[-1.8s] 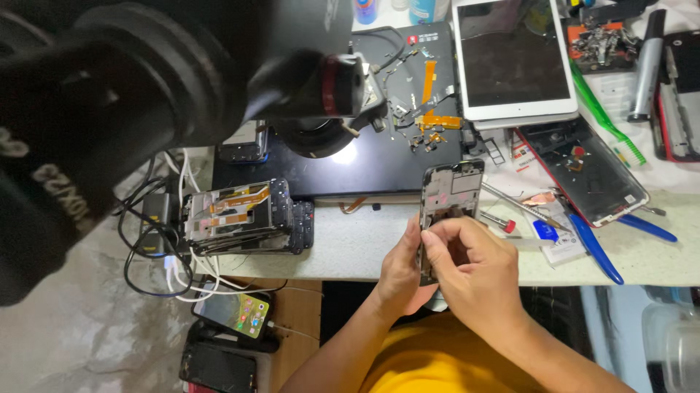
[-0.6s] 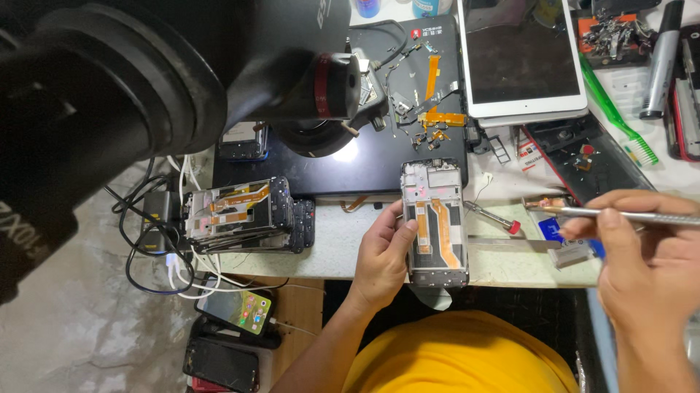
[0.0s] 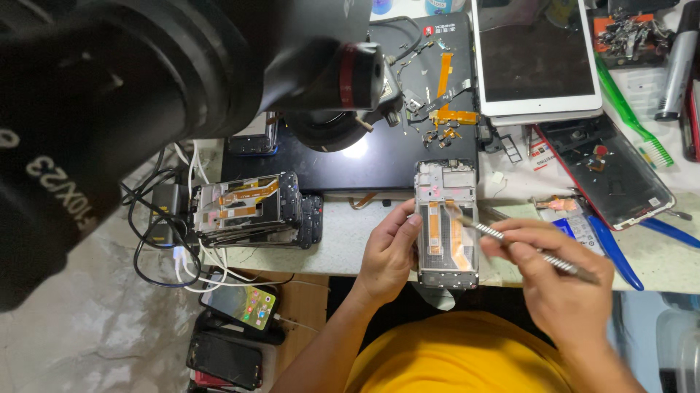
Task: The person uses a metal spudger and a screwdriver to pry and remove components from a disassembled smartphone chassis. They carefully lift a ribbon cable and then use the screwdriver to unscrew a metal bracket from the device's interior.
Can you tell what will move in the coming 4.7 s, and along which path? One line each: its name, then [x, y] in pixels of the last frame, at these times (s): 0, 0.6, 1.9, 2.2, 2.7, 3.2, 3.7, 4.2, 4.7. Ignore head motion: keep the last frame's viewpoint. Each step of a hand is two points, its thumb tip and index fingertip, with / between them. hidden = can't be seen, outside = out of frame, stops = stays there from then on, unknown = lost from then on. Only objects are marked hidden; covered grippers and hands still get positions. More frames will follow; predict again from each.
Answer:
smartphone chassis with orange ribbon cables: [446, 224] [450, 228] [449, 220] [447, 223] [438, 215] [442, 216] [445, 215] [460, 217] [441, 216]
metal spudger with ribbed handle: [523, 248] [478, 260] [483, 270] [594, 234] [441, 232] [458, 228] [461, 226] [470, 215] [632, 210]
left hand: [417, 216]/[436, 204] [418, 220]/[437, 205] [417, 211]/[433, 192] [413, 209]/[435, 198] [415, 217]/[422, 197] [421, 242]/[422, 192] [435, 246]/[426, 191] [447, 248]/[438, 192] [435, 235]/[424, 188]
right hand: [515, 245]/[507, 233] [465, 255]/[469, 239] [474, 271]/[464, 265] [559, 235]/[550, 239] [414, 248]/[426, 219] [431, 222]/[439, 227] [436, 221]/[445, 227] [442, 210]/[447, 217] [571, 207]/[572, 199]

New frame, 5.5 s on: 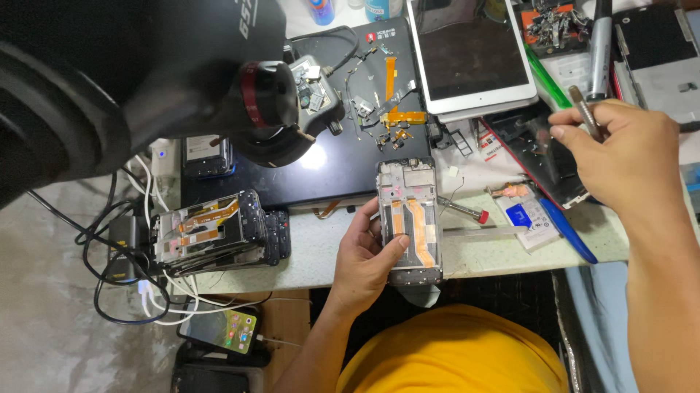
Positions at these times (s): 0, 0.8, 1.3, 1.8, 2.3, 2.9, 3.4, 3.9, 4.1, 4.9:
smartphone chassis with orange ribbon cables: [410, 222] [410, 226] [416, 232] [415, 235] [412, 239] [410, 231] [409, 230] [407, 229] [408, 227] [413, 229]
metal spudger with ribbed handle: [593, 127] [460, 222] [433, 225] [435, 222] [532, 232] [447, 272] [441, 276] [447, 309] [451, 317] [438, 280]
left hand: [406, 238]/[393, 196] [398, 236]/[393, 202] [391, 231]/[403, 210] [389, 227]/[403, 210] [395, 225]/[397, 218] [391, 223]/[397, 213] [392, 222]/[399, 216] [389, 220]/[395, 213] [389, 219]/[397, 214] [388, 221]/[401, 209]
right hand: [564, 132]/[568, 122] [432, 230]/[431, 214] [408, 222]/[406, 207] [411, 223]/[412, 212] [522, 221]/[486, 222] [433, 265]/[431, 248] [430, 268]/[425, 253] [433, 298]/[430, 283] [437, 305]/[435, 291] [420, 261]/[420, 250]

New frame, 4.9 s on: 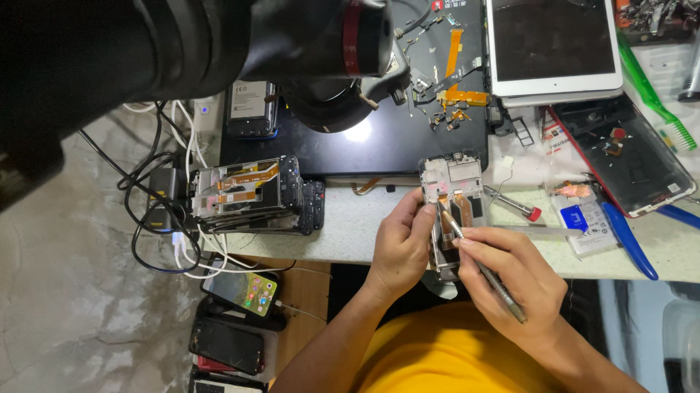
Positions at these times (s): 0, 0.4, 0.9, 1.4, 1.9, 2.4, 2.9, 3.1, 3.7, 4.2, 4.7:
metal spudger with ribbed handle: [485, 270] [475, 265] [474, 276] [480, 309] [515, 298] [520, 290] [530, 295] [539, 269] [478, 226] [482, 230] [473, 232]
left hand: [431, 204]/[446, 194] [432, 208]/[443, 195] [433, 208]/[443, 201] [434, 209]/[443, 200] [437, 209]/[445, 200] [438, 211]/[447, 201] [437, 210]/[446, 201] [438, 210]/[446, 200] [437, 211]/[447, 198] [440, 213]/[451, 197] [442, 217]/[452, 202]
right hand: [465, 248]/[469, 236] [461, 251]/[460, 238] [458, 262]/[460, 247] [463, 294]/[467, 281] [496, 293]/[486, 278] [508, 295]/[490, 275] [519, 297]/[501, 279] [520, 269]/[514, 260] [447, 231]/[452, 207] [459, 226]/[458, 206] [451, 228]/[460, 215]

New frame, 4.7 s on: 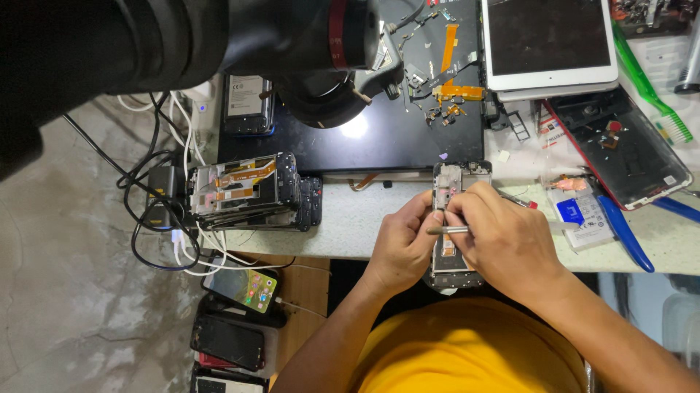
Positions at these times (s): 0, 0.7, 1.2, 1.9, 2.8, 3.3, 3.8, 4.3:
metal spudger with ribbed handle: [472, 229] [490, 230] [481, 234] [485, 242] [489, 230] [491, 226] [489, 229] [510, 213]
right hand: [450, 225]/[459, 212] [461, 227]/[470, 201] [453, 226]/[463, 217] [451, 222]/[462, 219] [457, 223]/[468, 221] [458, 220]/[467, 206] [452, 221]/[458, 211] [478, 222]/[478, 199]

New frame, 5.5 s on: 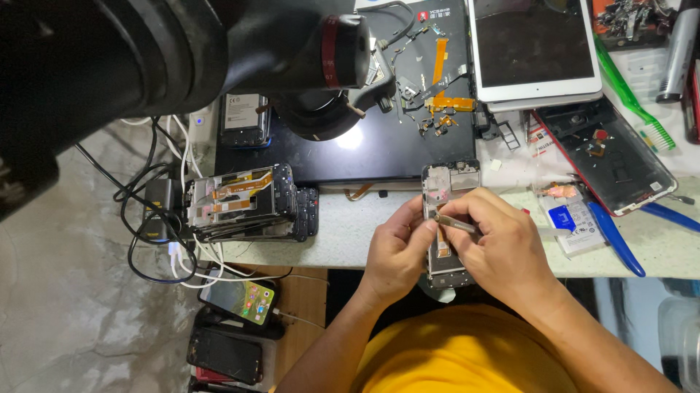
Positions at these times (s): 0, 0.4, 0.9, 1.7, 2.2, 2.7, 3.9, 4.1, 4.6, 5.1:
metal spudger with ribbed handle: [475, 229] [465, 239] [613, 183] [473, 236] [520, 224] [488, 256] [481, 265] [481, 265] [473, 278] [478, 293]
left hand: [430, 221]/[441, 198] [437, 226]/[441, 197] [427, 219]/[434, 194] [419, 213]/[434, 196] stops
right hand: [445, 224]/[448, 211] [448, 227]/[452, 212] [580, 170]/[572, 156] [449, 248]/[444, 222] [498, 209]/[477, 220] [469, 248]/[473, 232] [454, 246]/[465, 232] [453, 247]/[464, 232] [452, 254]/[460, 242] [454, 268]/[465, 257]

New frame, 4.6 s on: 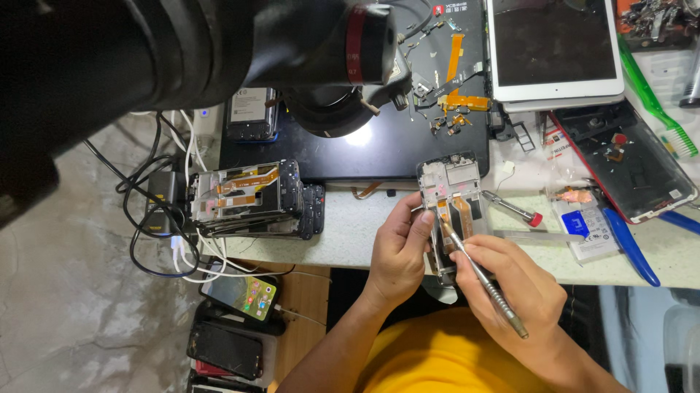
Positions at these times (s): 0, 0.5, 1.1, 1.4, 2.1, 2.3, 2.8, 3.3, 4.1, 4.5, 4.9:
smartphone chassis with orange ribbon cables: [454, 218] [455, 218] [458, 223] [457, 224] [460, 225] [462, 226] [458, 221] [459, 224] [455, 200] [449, 204] [448, 207]
metal spudger with ribbed handle: [485, 282] [489, 298] [491, 248] [480, 242] [474, 241] [467, 251] [485, 240] [481, 248] [483, 232] [490, 219] [488, 237]
left hand: [429, 214]/[439, 198] [429, 213]/[440, 196] [431, 215]/[444, 197] [432, 215]/[444, 197] [436, 216]/[448, 198] [436, 217]/[448, 199] [431, 211]/[443, 194] [435, 213]/[447, 195] [445, 235]/[438, 213] [431, 215]/[426, 194] [427, 207]/[423, 189]
right hand: [463, 256]/[472, 244] [465, 271]/[477, 260] [465, 247]/[464, 227] [457, 246]/[448, 217] [461, 250]/[454, 222] [460, 243]/[459, 224] [461, 243]/[454, 217] [468, 238]/[456, 218] [454, 230]/[473, 227] [465, 222]/[470, 225] [465, 237]/[471, 237]

